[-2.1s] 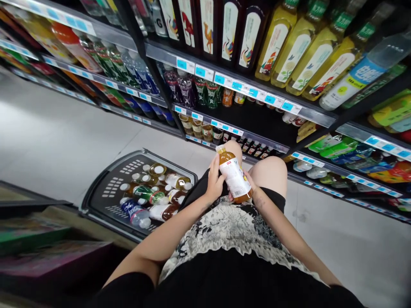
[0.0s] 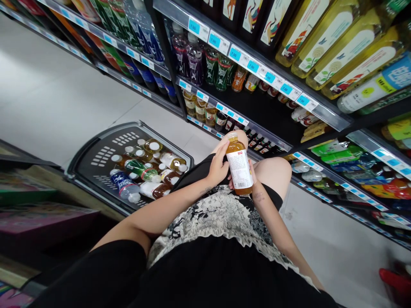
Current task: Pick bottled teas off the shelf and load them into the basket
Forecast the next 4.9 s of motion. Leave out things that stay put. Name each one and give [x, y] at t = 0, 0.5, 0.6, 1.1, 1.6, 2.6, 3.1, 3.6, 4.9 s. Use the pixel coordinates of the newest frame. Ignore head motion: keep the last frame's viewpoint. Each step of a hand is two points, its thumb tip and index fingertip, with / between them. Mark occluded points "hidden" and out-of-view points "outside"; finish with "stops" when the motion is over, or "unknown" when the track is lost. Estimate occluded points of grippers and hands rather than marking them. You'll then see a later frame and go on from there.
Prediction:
left hand: [225, 163]/[231, 142] [226, 163]/[231, 142] [225, 163]/[231, 142] [226, 162]/[231, 142] [226, 162]/[231, 142] [224, 163]/[231, 142] [224, 163]/[230, 142] [219, 151]/[222, 143] [237, 174]/[234, 153]

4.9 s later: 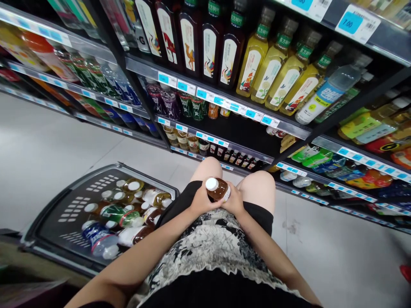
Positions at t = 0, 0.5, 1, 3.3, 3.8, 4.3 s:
amber tea bottle with white label: [217, 190] [247, 149] [266, 141] hidden hidden hidden
left hand: [222, 199]/[215, 179] [209, 190]/[212, 175] [209, 191]/[213, 177] [211, 184]/[215, 185] stops
right hand: [218, 199]/[222, 184] [242, 150]/[247, 149] [258, 138]/[271, 141] [265, 142]/[274, 142] unknown

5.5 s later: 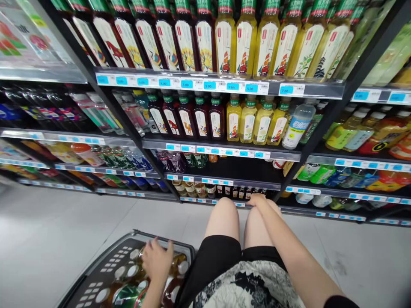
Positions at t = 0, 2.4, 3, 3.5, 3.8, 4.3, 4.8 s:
pale yellow tea bottle with cartoon fruit label: hidden [207, 232] [221, 234] [222, 235] [225, 230] [223, 232] [222, 238]
left hand: [169, 239]/[159, 238] [196, 230]/[195, 227] [210, 199]/[206, 207] unknown
right hand: [248, 205]/[250, 202] [235, 212]/[223, 222] [231, 234]/[217, 255] [236, 239]/[222, 260] [236, 227]/[226, 251] [232, 225]/[220, 253] [237, 247]/[225, 254]

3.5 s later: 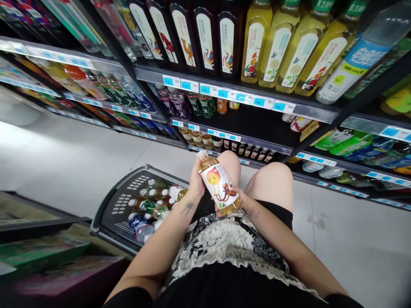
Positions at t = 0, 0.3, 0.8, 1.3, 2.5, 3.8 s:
pale yellow tea bottle with cartoon fruit label: [218, 183] [222, 180] [220, 181] [217, 185] [214, 192] [217, 187]
right hand: [231, 189]/[216, 202] [233, 179]/[220, 196] [229, 177]/[215, 197] [230, 196]/[218, 199] [232, 216]/[220, 209] [231, 209]/[223, 206]

